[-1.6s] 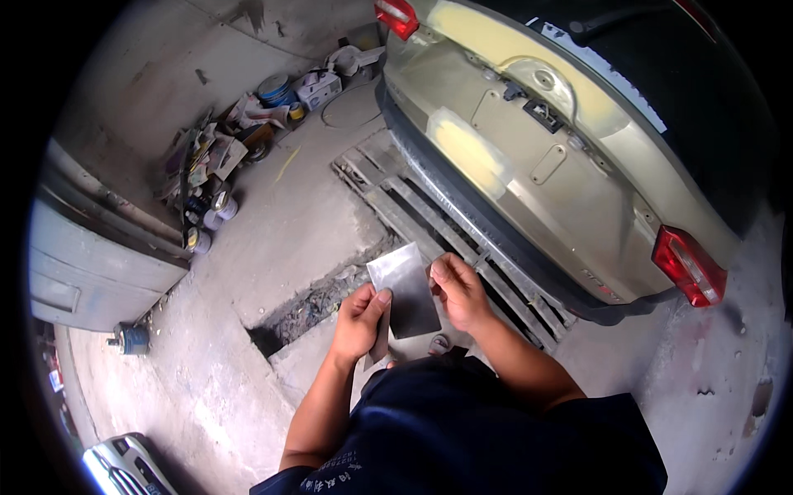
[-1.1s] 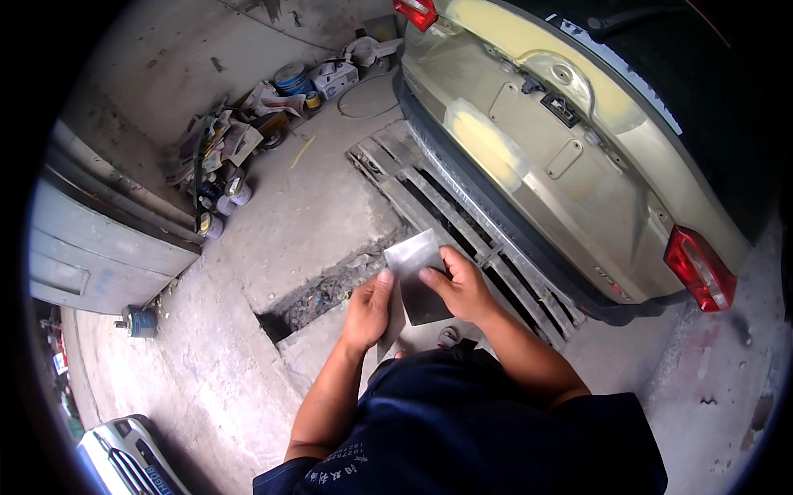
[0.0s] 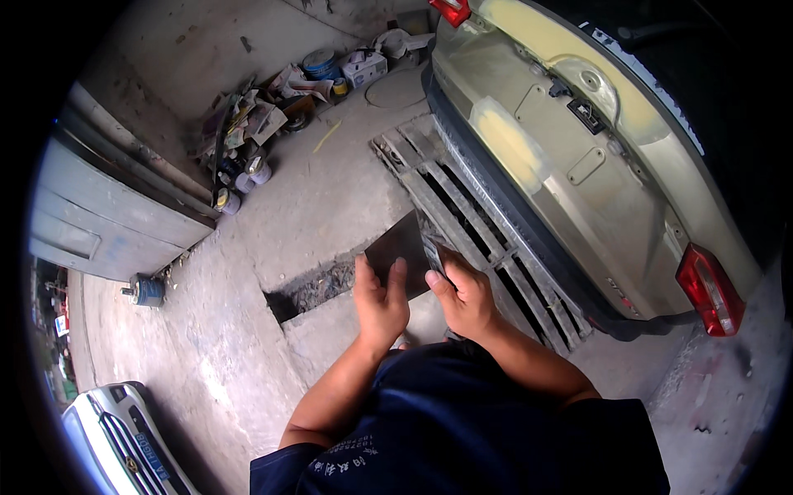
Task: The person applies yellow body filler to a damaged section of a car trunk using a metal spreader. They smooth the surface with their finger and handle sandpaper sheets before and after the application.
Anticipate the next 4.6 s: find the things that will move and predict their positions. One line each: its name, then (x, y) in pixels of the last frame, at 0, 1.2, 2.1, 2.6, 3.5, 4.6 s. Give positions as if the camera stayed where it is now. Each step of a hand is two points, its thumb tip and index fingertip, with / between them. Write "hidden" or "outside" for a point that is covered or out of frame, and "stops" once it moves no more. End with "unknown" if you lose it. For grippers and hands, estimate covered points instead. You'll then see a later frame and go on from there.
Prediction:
rectangular metal spreader: (399, 254) (410, 241) (386, 239) (389, 254) (313, 308) (338, 255)
rectangular metal spreader: (434, 257) (437, 255) (436, 263) (437, 303) (383, 252) (387, 196)
left hand: (399, 262)/(391, 251) (404, 250)/(392, 236) (385, 243)/(369, 225) (396, 255)/(389, 229) (285, 279)/(306, 285) (344, 225)/(343, 236)
right hand: (430, 271)/(430, 245) (437, 264)/(434, 236) (440, 275)/(430, 251) (426, 287)/(421, 285) (371, 237)/(395, 236) (379, 181)/(396, 187)

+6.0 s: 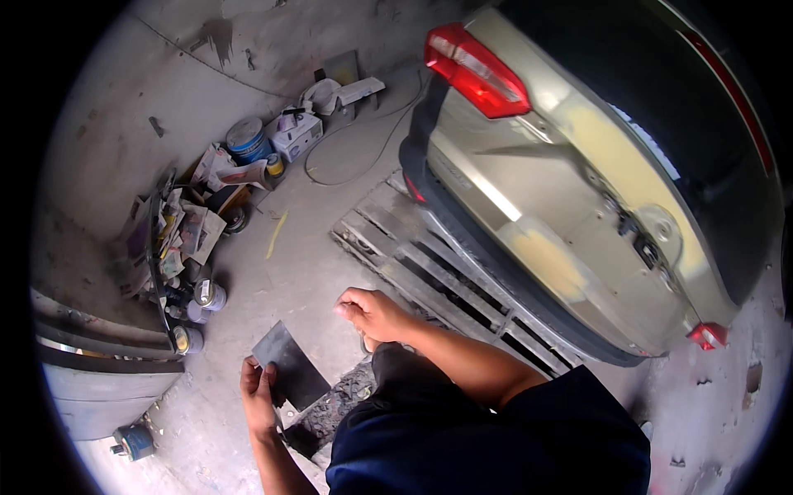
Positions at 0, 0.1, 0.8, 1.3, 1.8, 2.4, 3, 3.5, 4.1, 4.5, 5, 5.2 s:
rectangular metal spreader: (291, 366) (285, 338) (246, 257) (243, 200) (238, 196) (238, 156) (242, 166) (256, 191) (256, 204) (228, 192) (228, 173) (226, 174)
rectangular metal spreader: (351, 317) (327, 298) (276, 227) (264, 181) (290, 162) (295, 176) (276, 180) (302, 160) (276, 179) (293, 196) (253, 188) (218, 200)
left hand: (268, 363)/(267, 365) (261, 340)/(253, 334) (243, 224)/(246, 238) (246, 185)/(244, 198) (248, 171)/(255, 190) (237, 156)/(237, 146) (239, 162)/(240, 155) (257, 182)/(260, 182) (257, 184)/(253, 194) (228, 168)/(228, 186) (220, 157)/(246, 154) (218, 161)/(241, 155)
right hand: (339, 313)/(341, 310) (318, 297)/(318, 290) (275, 225)/(276, 219) (267, 177)/(273, 174) (289, 157)/(298, 152) (289, 168)/(301, 168) (272, 185)/(273, 182) (297, 160)/(305, 170) (273, 187)/(280, 188) (290, 189)/(299, 196) (258, 189)/(256, 173) (221, 199)/(219, 186)

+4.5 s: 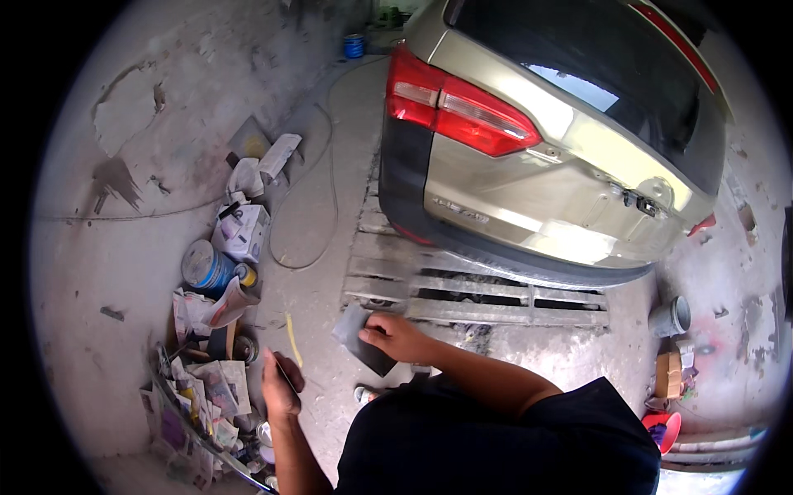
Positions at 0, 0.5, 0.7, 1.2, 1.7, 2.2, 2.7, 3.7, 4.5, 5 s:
rectangular metal spreader: (286, 375) (280, 363) (274, 363) (223, 368) (217, 380) (218, 381) (228, 371) (275, 372) (290, 372) (268, 357)
rectangular metal spreader: (367, 339) (334, 366) (313, 405) (307, 411) (301, 401) (304, 400) (302, 389) (294, 359) (306, 352) (305, 339)
left hand: (263, 351)/(280, 369) (253, 351)/(283, 331) (250, 353)/(273, 333) (209, 382)/(210, 343) (225, 399)/(199, 356) (224, 403)/(204, 353) (230, 390)/(217, 345) (259, 363)/(268, 333) (295, 379)/(293, 351) (259, 357)/(256, 342)
right hand: (361, 337)/(370, 334) (340, 364)/(320, 348) (316, 402)/(295, 389) (300, 402)/(283, 386) (291, 393)/(277, 382) (296, 395)/(283, 382) (295, 383)/(280, 371) (295, 350)/(272, 339) (302, 337)/(281, 327) (317, 342)/(293, 326)

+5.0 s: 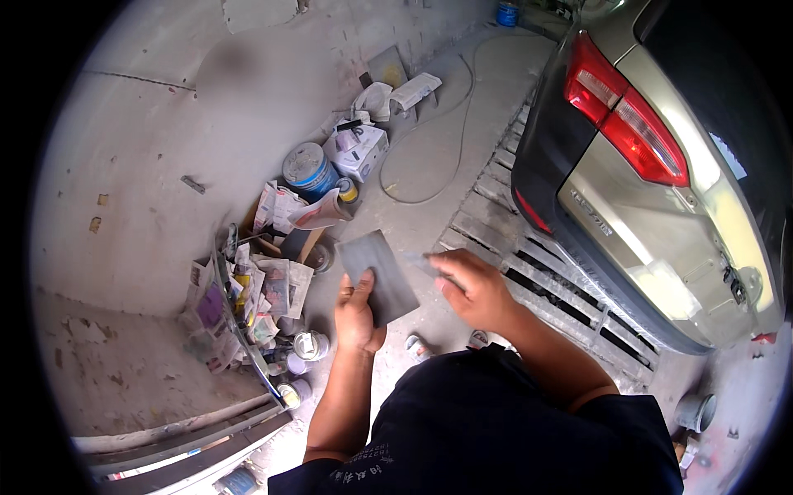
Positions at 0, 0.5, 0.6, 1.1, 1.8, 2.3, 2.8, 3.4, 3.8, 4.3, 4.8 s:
rectangular metal spreader: (378, 277) (380, 273) (394, 280) (372, 273) (418, 317) (446, 323) (442, 334) (430, 338) (334, 352) (301, 370) (354, 367)
rectangular metal spreader: (435, 273) (461, 277) (460, 305) (443, 299) (469, 307) (500, 308) (520, 282) (436, 306) (355, 352) (333, 377) (327, 343)
left hand: (369, 274)/(370, 258) (377, 271)/(374, 251) (388, 274)/(390, 255) (373, 275)/(367, 272) (430, 269)/(431, 276) (464, 287)/(465, 293) (458, 289)/(454, 302) (407, 310)/(402, 317) (297, 347)/(302, 349) (277, 381)/(287, 382) (334, 375)/(345, 379)
right hand: (444, 281)/(430, 256) (466, 276)/(461, 260) (455, 291)/(450, 275) (440, 276)/(452, 264) (457, 300)/(468, 282) (493, 301)/(501, 288) (520, 269)/(525, 264) (434, 319)/(438, 318) (350, 352)/(360, 348) (323, 379)/(330, 370) (321, 344)/(328, 338)

